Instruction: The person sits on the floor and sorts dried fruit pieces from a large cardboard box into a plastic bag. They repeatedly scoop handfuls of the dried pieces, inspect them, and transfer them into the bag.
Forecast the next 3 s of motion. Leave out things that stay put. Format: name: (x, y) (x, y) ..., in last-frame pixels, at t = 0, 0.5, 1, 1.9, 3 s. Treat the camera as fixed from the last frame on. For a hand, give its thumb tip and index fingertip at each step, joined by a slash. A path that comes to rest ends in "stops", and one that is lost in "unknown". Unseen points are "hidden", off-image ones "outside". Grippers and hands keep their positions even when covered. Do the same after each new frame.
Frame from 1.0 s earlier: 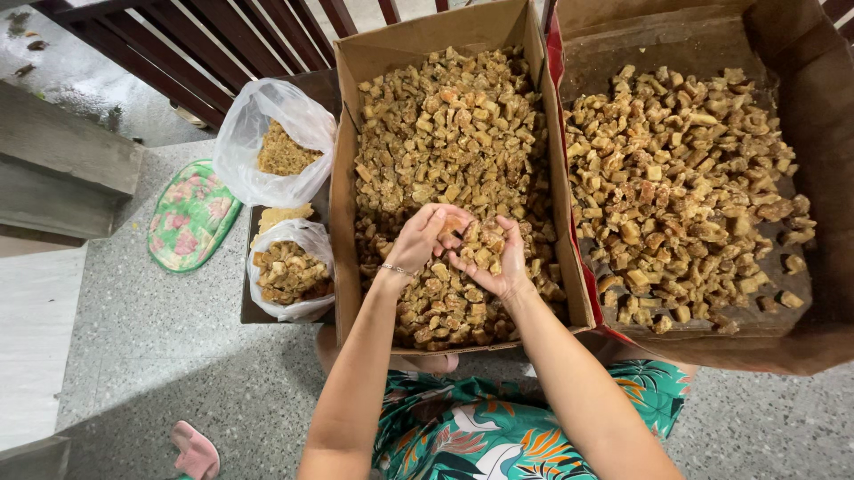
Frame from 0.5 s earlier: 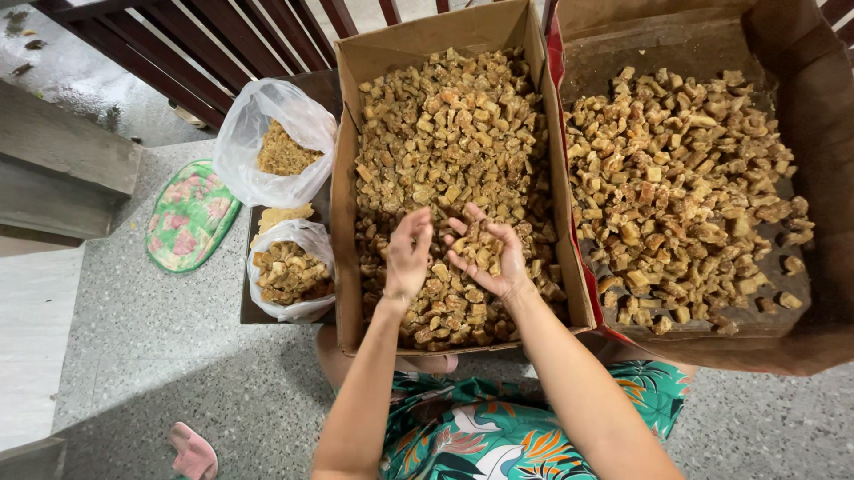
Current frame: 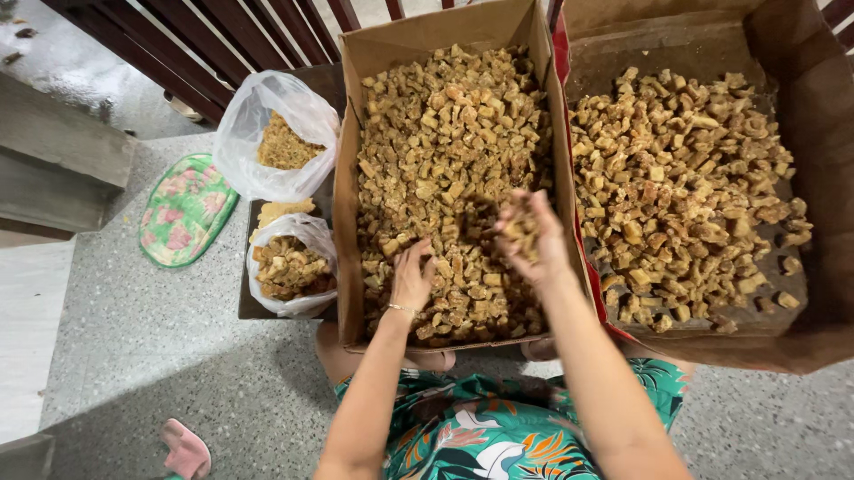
handful of golden dried fruit pieces: (520, 231) (500, 239) hidden hidden hidden
left hand: (432, 260)/(427, 239) (476, 298)/(462, 260) (491, 318)/(492, 284) (420, 254)/(419, 255) (441, 235)/(440, 215)
right hand: (539, 191)/(513, 198) (496, 216)/(494, 206) (690, 180)/(730, 166) (480, 226)/(472, 225) (489, 213)/(455, 220)

